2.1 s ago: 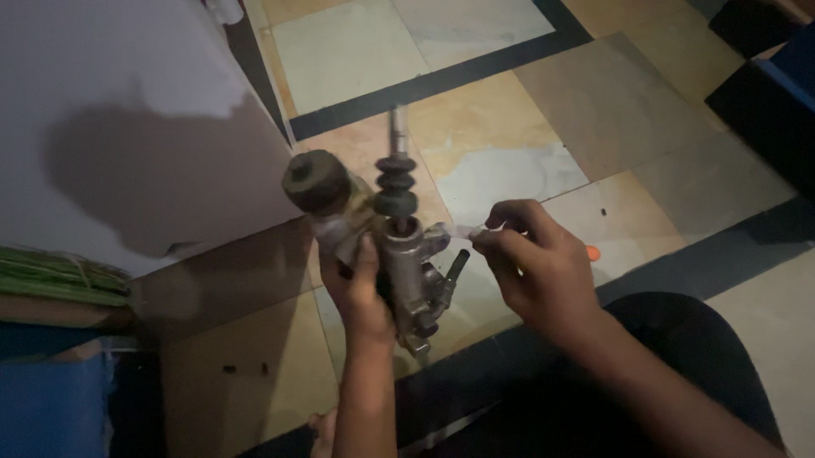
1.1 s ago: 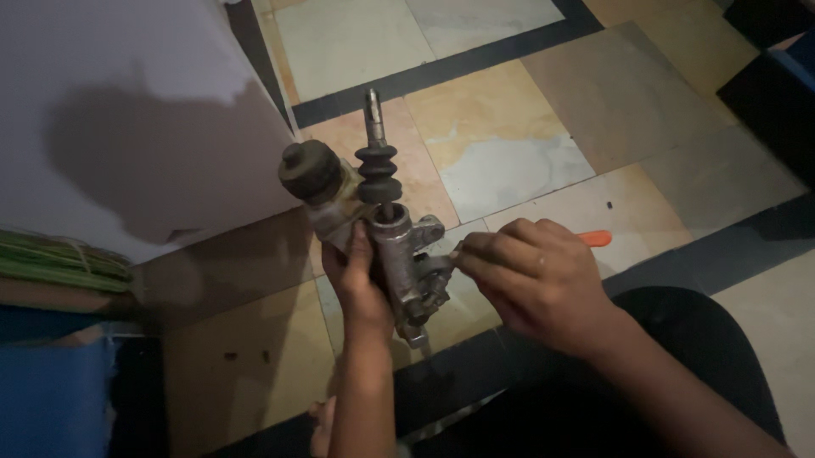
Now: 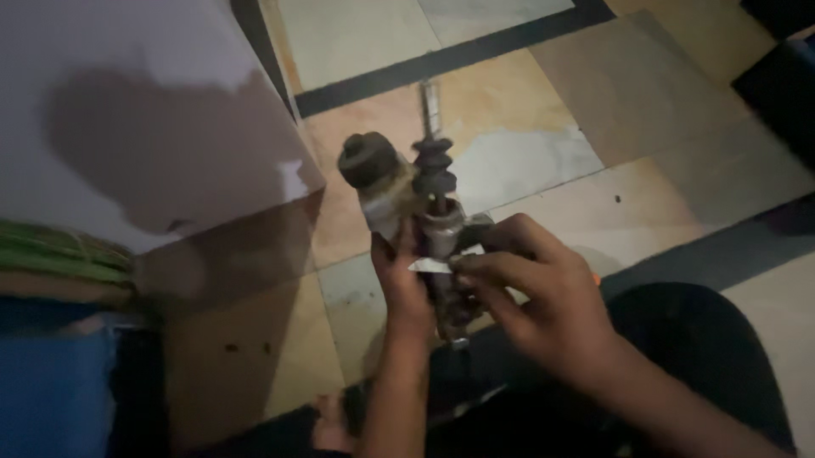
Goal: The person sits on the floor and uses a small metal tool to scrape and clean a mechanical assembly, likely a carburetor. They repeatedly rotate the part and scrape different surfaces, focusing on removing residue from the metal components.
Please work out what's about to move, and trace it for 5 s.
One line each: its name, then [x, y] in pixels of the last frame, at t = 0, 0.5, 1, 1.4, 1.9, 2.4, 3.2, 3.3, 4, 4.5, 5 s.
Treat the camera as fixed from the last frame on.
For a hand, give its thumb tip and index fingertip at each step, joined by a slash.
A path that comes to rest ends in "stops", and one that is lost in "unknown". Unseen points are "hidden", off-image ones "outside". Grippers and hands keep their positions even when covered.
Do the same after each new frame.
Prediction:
metal master cylinder with plastic reservoir: [420, 229] [408, 237] [434, 239] [414, 254] [416, 252] [443, 246] [477, 235] [478, 241] [457, 233] [422, 229] [427, 236]
small flat metal blade: [433, 266] [453, 267] [486, 238] [478, 234] [480, 246] [483, 261] hidden hidden [517, 269] [535, 189] [461, 274]
left hand: [403, 226]/[396, 204] [392, 229]/[406, 206] [440, 229]/[388, 211] [417, 240]/[373, 246] [410, 237]/[378, 244] [423, 237]/[388, 222] [456, 268]/[471, 252] [449, 262]/[465, 254] [430, 225]/[456, 215] [379, 230]/[399, 205] [344, 248]/[384, 215]
right hand: [477, 289]/[467, 266] [481, 280]/[488, 270] [497, 250]/[516, 246] [496, 244]/[514, 241] [496, 254]/[507, 249] [492, 258]/[496, 243] [464, 271]/[506, 215] [459, 259]/[497, 227] [495, 250]/[471, 215] [577, 223]/[545, 189] [492, 308]/[468, 278]

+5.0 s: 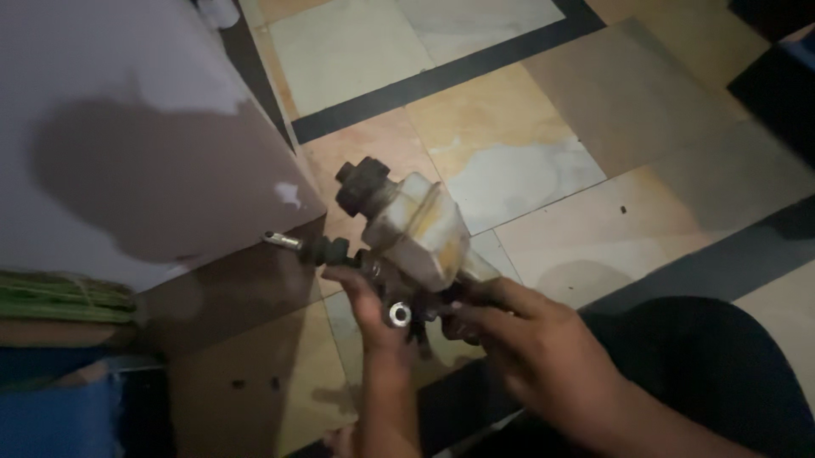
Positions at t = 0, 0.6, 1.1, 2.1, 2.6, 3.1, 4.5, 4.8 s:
metal master cylinder with plastic reservoir: [415, 260] [398, 260] [377, 259] [394, 258] [373, 257] [384, 260] stops
small flat metal blade: [446, 307] [442, 312] [463, 306] [464, 288] [459, 297] [464, 291] [449, 321] [448, 311]
left hand: [329, 278]/[370, 240] [313, 279]/[342, 247] [287, 272]/[327, 219] [319, 282]/[353, 225] [290, 285]/[321, 241] [302, 283]/[332, 235] [324, 269]/[353, 240] [324, 267]/[354, 238]
right hand: [480, 342]/[454, 311] [481, 345]/[458, 320] [507, 346]/[482, 313] [501, 338]/[475, 297] [496, 337]/[478, 303] [497, 343]/[479, 300] [465, 328]/[457, 314] [467, 325]/[460, 313]

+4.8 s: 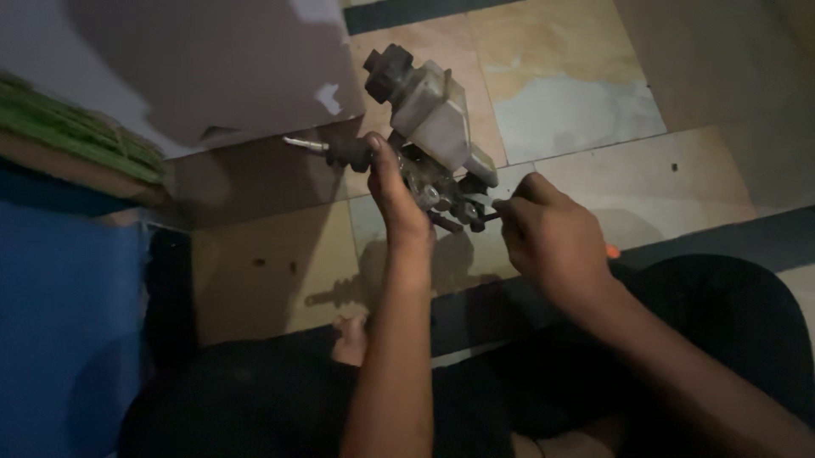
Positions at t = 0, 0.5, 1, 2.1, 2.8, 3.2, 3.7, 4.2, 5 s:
metal master cylinder with plastic reservoir: [430, 150] [434, 157] [430, 154] [432, 146] [433, 149] [438, 143] [440, 145] [444, 146] [470, 155]
small flat metal blade: [489, 207] [486, 215] [483, 203] [488, 196] [489, 192] [484, 192] [493, 201] [464, 215] [474, 206]
left hand: [370, 143]/[401, 126] [384, 141]/[410, 135] [381, 138]/[410, 141] [369, 147]/[384, 123] [365, 148]/[395, 118] [369, 141]/[407, 114] [372, 140]/[408, 112] [376, 138]/[419, 116] [417, 141]/[427, 150]
right hand: [507, 224]/[501, 212] [500, 226]/[497, 219] [500, 219]/[492, 207] [508, 212]/[498, 194] [516, 216]/[493, 194] [510, 229]/[490, 200] [506, 225]/[492, 208] [508, 236]/[485, 213] [507, 239]/[483, 207]

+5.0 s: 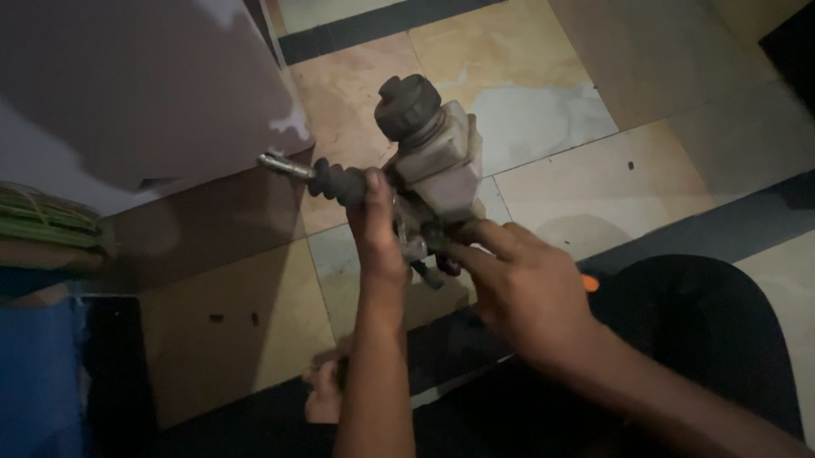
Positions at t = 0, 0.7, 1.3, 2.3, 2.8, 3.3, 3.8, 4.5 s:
left hand: [372, 179]/[384, 187] [370, 176]/[386, 188] [361, 179]/[392, 170] [350, 180]/[401, 154] [342, 179]/[385, 155] [349, 179]/[386, 172] [346, 182]/[392, 151] [341, 178]/[389, 158]
right hand: [480, 275]/[450, 245] [482, 258]/[457, 242] [476, 265]/[453, 249] [488, 257]/[460, 247] stops

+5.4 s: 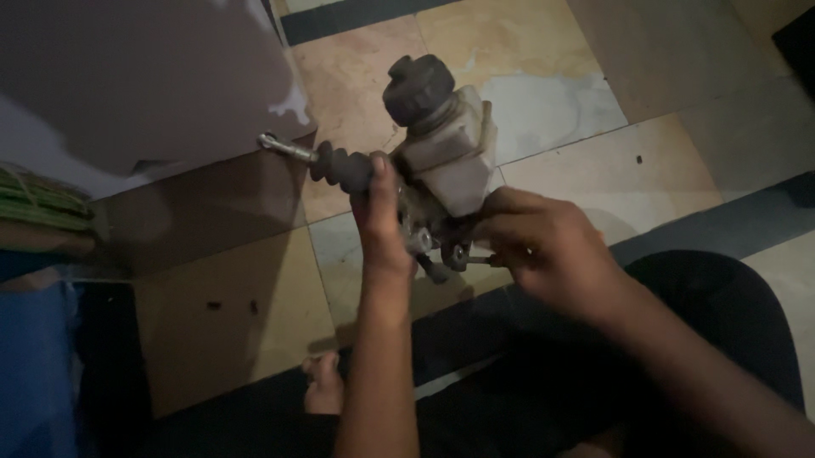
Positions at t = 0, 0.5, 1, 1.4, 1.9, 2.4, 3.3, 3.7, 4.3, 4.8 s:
metal master cylinder with plastic reservoir: [438, 178] [431, 174] [435, 171] [425, 168] [398, 165] [394, 162] stops
small flat metal blade: [466, 232] [452, 234] [463, 218] [461, 223] [467, 214] [460, 217] stops
left hand: [379, 165]/[393, 173] [363, 162]/[383, 175] [364, 155]/[398, 146] [352, 157]/[384, 163] [320, 160]/[363, 123] [323, 176]/[352, 136] [325, 174]/[350, 135] [324, 167]/[358, 123] [322, 173]/[342, 124] [320, 165]/[344, 124]
right hand: [499, 249]/[473, 238] [483, 248]/[461, 239] [498, 239]/[474, 227] [488, 241]/[468, 226] [506, 244]/[483, 217] [502, 247]/[476, 215] [502, 249]/[468, 216] [499, 249]/[471, 219] stops

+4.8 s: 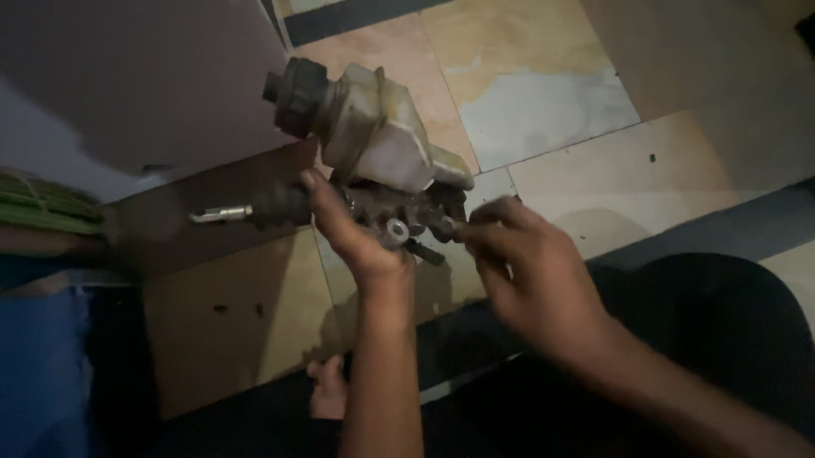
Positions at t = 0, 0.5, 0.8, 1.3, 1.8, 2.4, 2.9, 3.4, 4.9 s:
metal master cylinder with plastic reservoir: [382, 168] [380, 167] [377, 166] [376, 168] [386, 166] [384, 168] [378, 169] [393, 170] [401, 172]
small flat metal blade: [446, 225] [458, 225] [459, 223] [433, 247] [450, 222] [460, 227] [465, 235] [466, 229] [461, 229]
left hand: [302, 179]/[330, 135] [301, 180]/[333, 136] [297, 184]/[318, 134] [298, 182]/[328, 127] [301, 179]/[339, 129] [310, 184]/[332, 132] [308, 187]/[337, 141] [328, 190]/[327, 152] [338, 189]/[327, 166]
right hand: [479, 256]/[457, 235] [483, 254]/[461, 228] [487, 258]/[469, 242] [475, 272]/[455, 256] [489, 254]/[471, 237] [488, 254]/[468, 240] [488, 254]/[476, 242] [490, 252]/[474, 237] [506, 269]/[479, 233]

